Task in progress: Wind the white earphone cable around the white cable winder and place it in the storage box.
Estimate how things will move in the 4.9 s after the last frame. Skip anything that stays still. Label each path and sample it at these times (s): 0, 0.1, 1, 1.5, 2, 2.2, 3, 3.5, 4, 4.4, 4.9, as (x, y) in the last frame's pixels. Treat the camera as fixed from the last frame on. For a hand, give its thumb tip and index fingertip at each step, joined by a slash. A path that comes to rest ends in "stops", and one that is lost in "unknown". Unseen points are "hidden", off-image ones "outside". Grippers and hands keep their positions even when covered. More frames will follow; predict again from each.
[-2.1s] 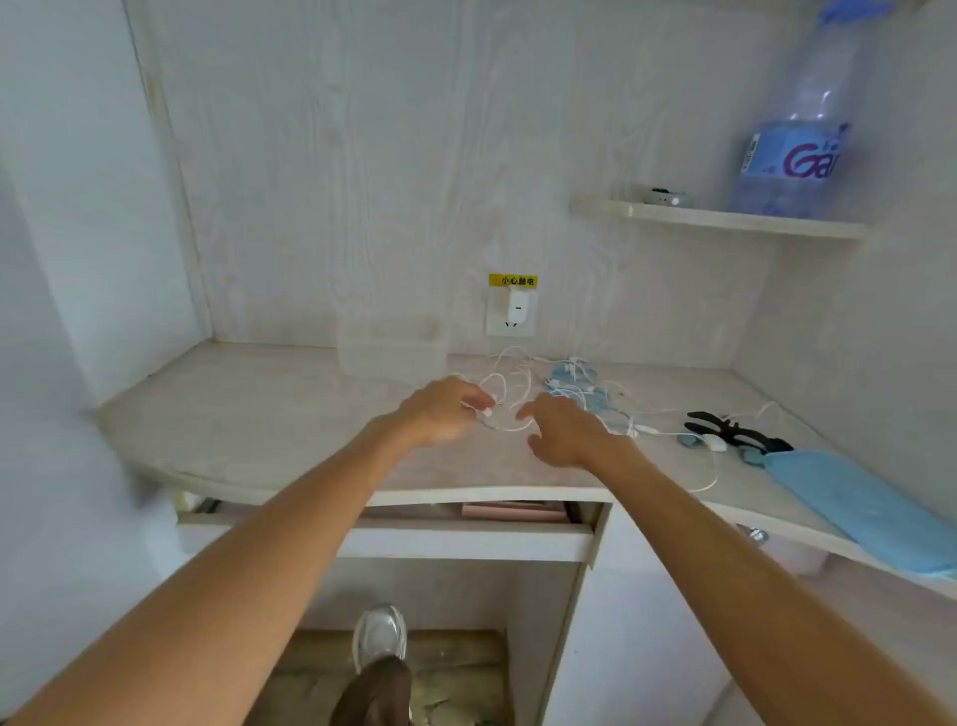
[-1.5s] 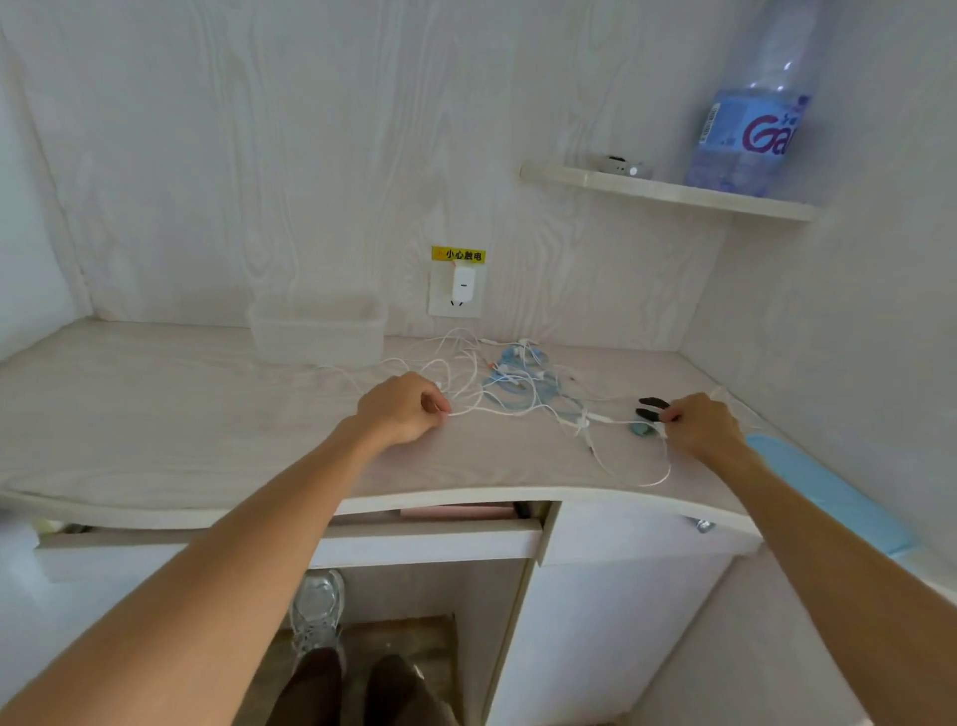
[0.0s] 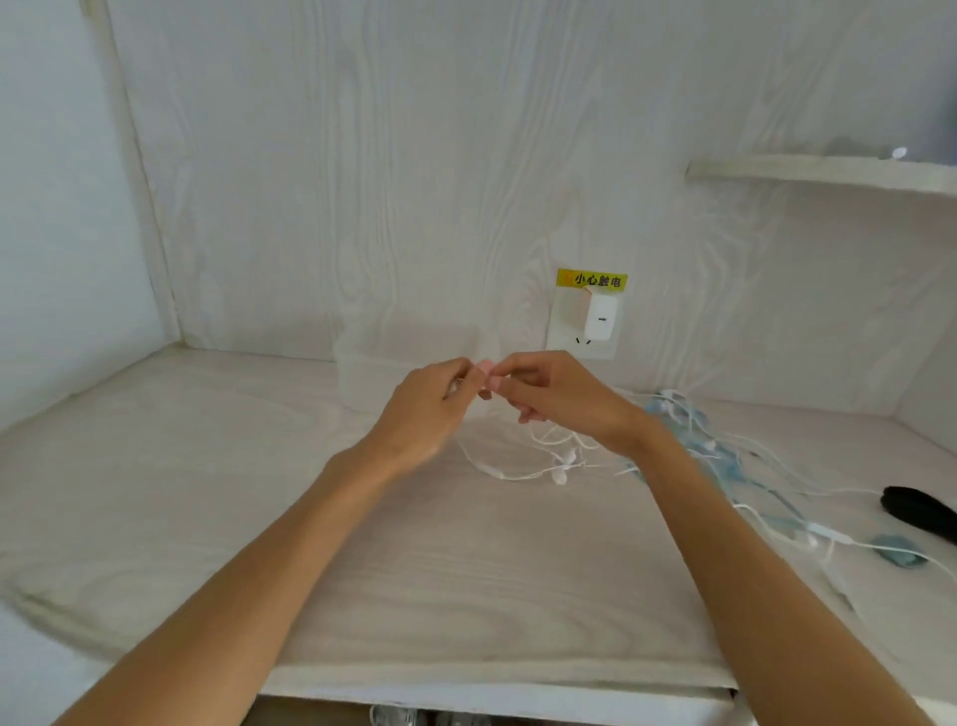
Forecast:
white cable winder: hidden hidden hidden (490, 374) (458, 362) (455, 363) (476, 376) (510, 385) (511, 395) (527, 416) (541, 436)
white wired earphones: (541, 437) (535, 445) (542, 452) (554, 439) (552, 438) (552, 439) (551, 448) (554, 447) (550, 446) (552, 453) (571, 459)
left hand: (487, 360)/(490, 394) (482, 367)/(482, 401) (461, 333)/(479, 360) (493, 371)/(497, 362) (446, 346)/(480, 361) (442, 346)/(474, 361) (467, 352)/(496, 374) (500, 380)/(514, 386) (507, 393)/(528, 403) (522, 409)/(548, 420) (526, 450)/(560, 441)
right hand: (485, 379)/(477, 392) (481, 379)/(474, 380) (500, 366)/(488, 392) (538, 338)/(527, 326) (530, 357)/(516, 351) (524, 362)/(513, 357) (506, 367)/(498, 362) (523, 354)/(498, 367) (540, 368)/(508, 360) (523, 393)/(515, 372) (518, 370)/(513, 387)

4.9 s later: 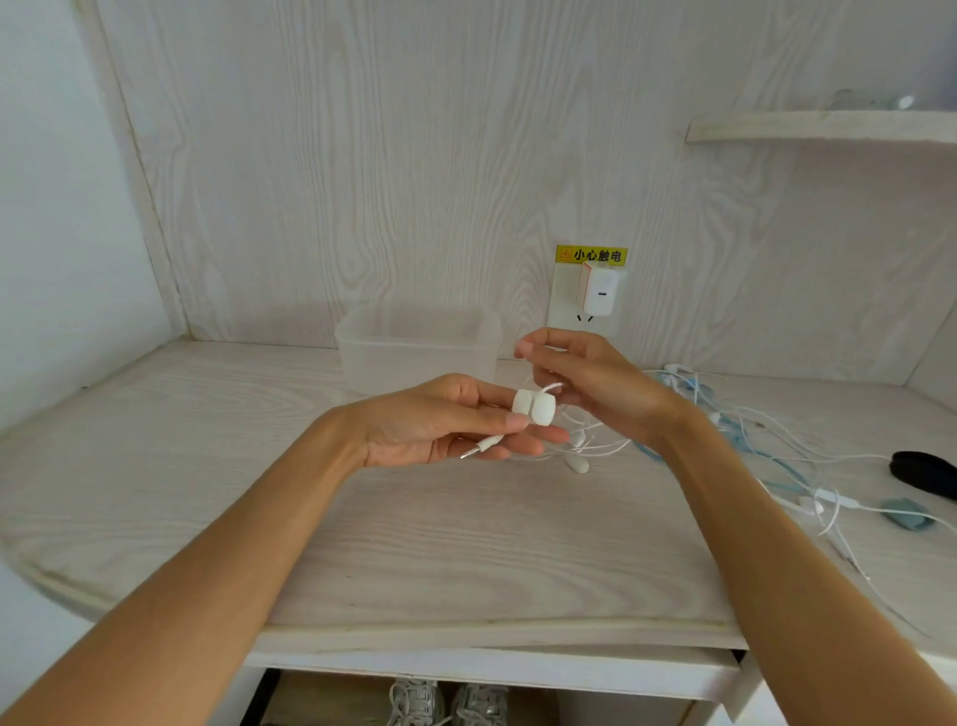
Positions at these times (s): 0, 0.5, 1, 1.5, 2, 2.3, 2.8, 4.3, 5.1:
white cable winder: (534, 406) (442, 287) (492, 312) (449, 301) (479, 319) (452, 309) (518, 365) (513, 368) (472, 314)
white wired earphones: (568, 431) (489, 373) (533, 410) (478, 375) (495, 379) (497, 377) (530, 404) (531, 407) (487, 359)
left hand: (522, 422)/(557, 414) (452, 299)/(476, 279) (488, 327)/(527, 317) (461, 315)/(476, 299) (486, 329)/(495, 292) (466, 316)/(483, 298) (518, 380)/(549, 362) (518, 373)/(547, 370) (482, 326)/(495, 296)
right hand: (514, 346)/(510, 363) (487, 371)/(467, 375) (543, 305)/(510, 287) (482, 367)/(464, 389) (506, 370)/(523, 412) (513, 369)/(538, 399) (536, 337)/(547, 370) (513, 334)/(517, 367) (488, 365)/(461, 358)

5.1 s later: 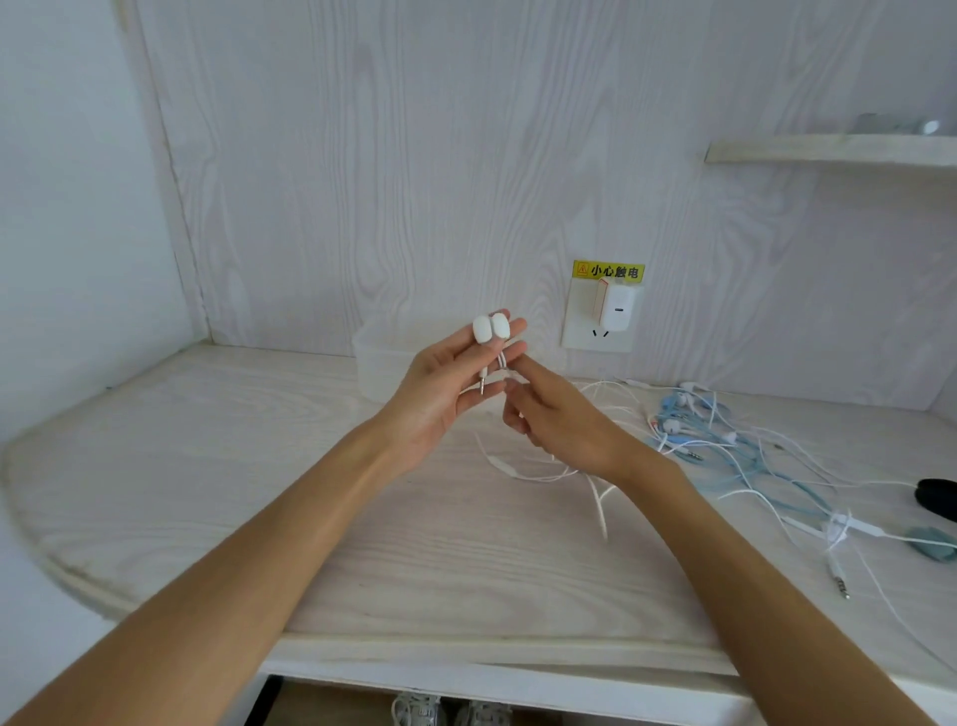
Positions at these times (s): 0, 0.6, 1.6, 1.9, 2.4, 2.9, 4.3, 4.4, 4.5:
white cable winder: (490, 326) (505, 368) (478, 330) (506, 368) (538, 407) (480, 334) (520, 394) stops
white wired earphones: (504, 371) (537, 411) (488, 368) (520, 395) (533, 431) (486, 369) (514, 420) stops
left hand: (501, 338)/(513, 309) (506, 388)/(529, 374) (488, 340)/(507, 322) (525, 402)/(536, 371) (543, 423)/(572, 416) (496, 345)/(510, 326) (521, 407)/(548, 401) (522, 409)/(549, 403) (525, 413)/(550, 409)
right hand: (505, 377)/(478, 370) (520, 358)/(508, 402) (502, 377)/(481, 407) (525, 367)/(540, 426) (536, 343)/(552, 386) (507, 373)/(498, 405) (526, 357)/(523, 369) (530, 365)/(522, 373) (525, 370)/(510, 374)

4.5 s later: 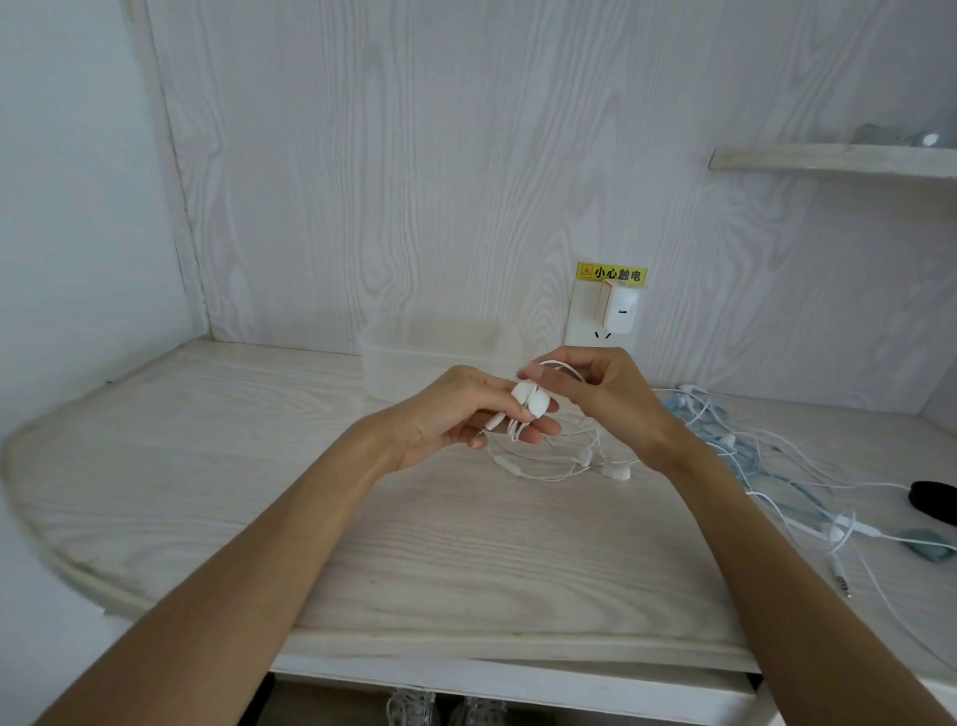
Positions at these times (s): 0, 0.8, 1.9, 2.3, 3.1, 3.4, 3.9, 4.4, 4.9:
white cable winder: (531, 397) (538, 380) (493, 345) (476, 326) (524, 371) (527, 380) (516, 370) (515, 377) (525, 389)
white wired earphones: (523, 422) (535, 412) (503, 375) (546, 366) (528, 390) (527, 402) (527, 391) (526, 391) (532, 407)
left hand: (533, 413)/(557, 409) (545, 395)/(571, 384) (507, 369)/(518, 335) (491, 345)/(499, 313) (541, 396)/(552, 370) (542, 398)/(553, 387) (534, 385)/(543, 373) (527, 397)/(540, 377) (537, 416)/(557, 398)
right hand: (532, 370)/(517, 374) (541, 349)/(540, 386) (514, 366)/(524, 365) (631, 349)/(629, 363) (557, 321)/(542, 342) (554, 328)/(538, 343) (538, 347)/(530, 346) (532, 364)/(526, 362) (531, 382)/(527, 381)

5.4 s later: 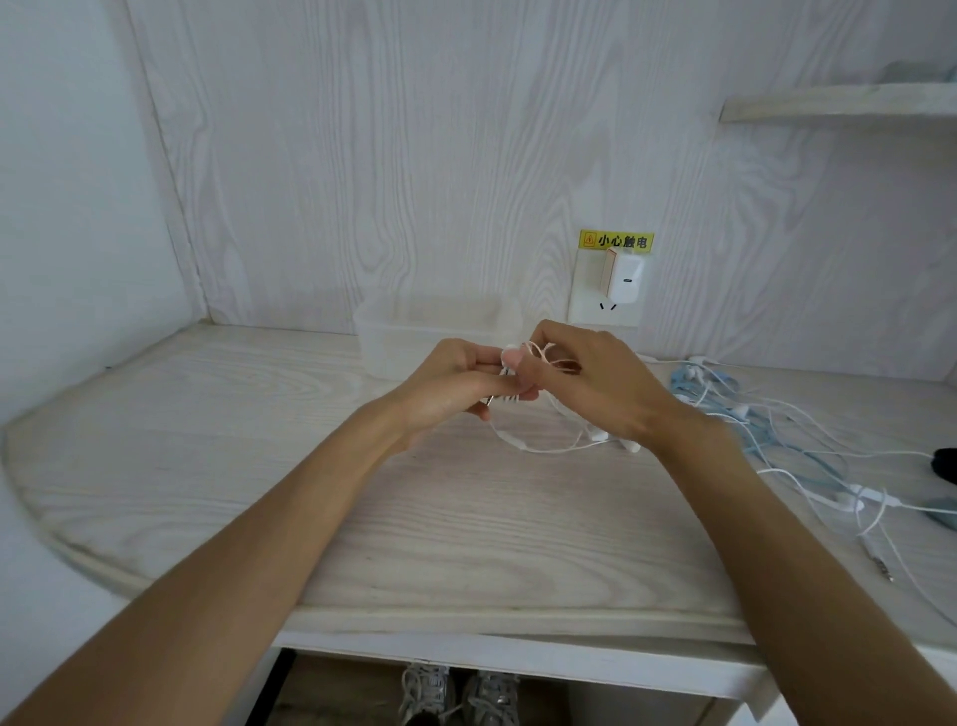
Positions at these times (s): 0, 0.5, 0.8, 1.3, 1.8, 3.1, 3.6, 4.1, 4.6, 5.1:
white cable winder: (511, 358) (530, 359) (537, 361) (531, 340) (497, 318) (528, 331) (539, 350) (494, 301) (499, 310) (491, 322)
white wired earphones: (516, 389) (541, 383) (531, 389) (530, 373) (512, 357) (528, 365) (531, 383) (504, 335) (515, 350) (551, 363)
left hand: (532, 379)/(546, 371) (542, 378)/(557, 361) (546, 383)/(568, 364) (544, 355)/(567, 346) (504, 330)/(519, 313) (539, 357)/(562, 338) (543, 368)/(569, 366) (506, 308)/(524, 302) (518, 354)/(523, 310) (516, 344)/(507, 336)
right hand: (510, 345)/(528, 375) (525, 328)/(555, 374) (532, 322)/(545, 372) (550, 349)/(534, 366) (508, 371)/(505, 377) (550, 308)/(556, 308) (553, 308)/(565, 332) (512, 360)/(500, 353) (520, 352)/(503, 371) (578, 382)/(567, 364)

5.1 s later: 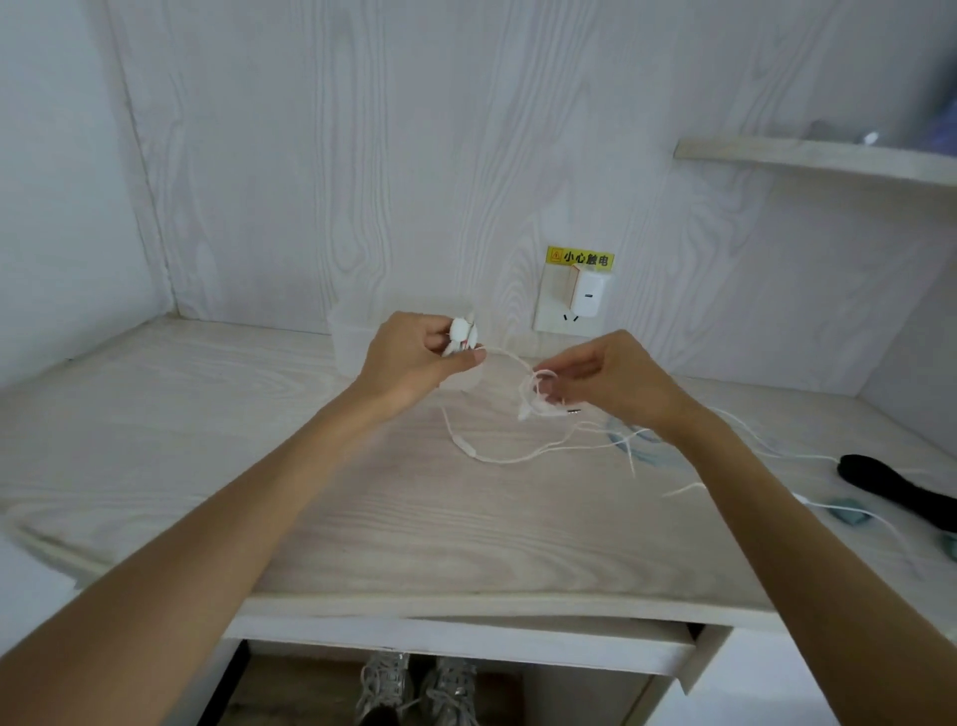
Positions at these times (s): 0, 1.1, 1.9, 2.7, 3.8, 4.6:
white cable winder: (462, 331) (489, 343) (480, 364) (483, 380) (492, 379) (487, 352)
white wired earphones: (516, 371) (499, 374) (473, 389) (479, 398) (479, 402) (493, 386)
left hand: (484, 352)/(477, 344) (513, 372)/(516, 356) (487, 371)/(506, 374) (489, 383)/(505, 407) (491, 382)/(514, 399) (483, 362)/(500, 368)
right hand: (540, 389)/(531, 372) (515, 359)/(509, 390) (498, 358)/(496, 347) (500, 376)/(496, 364) (511, 382)/(509, 380) (503, 364)/(502, 392)

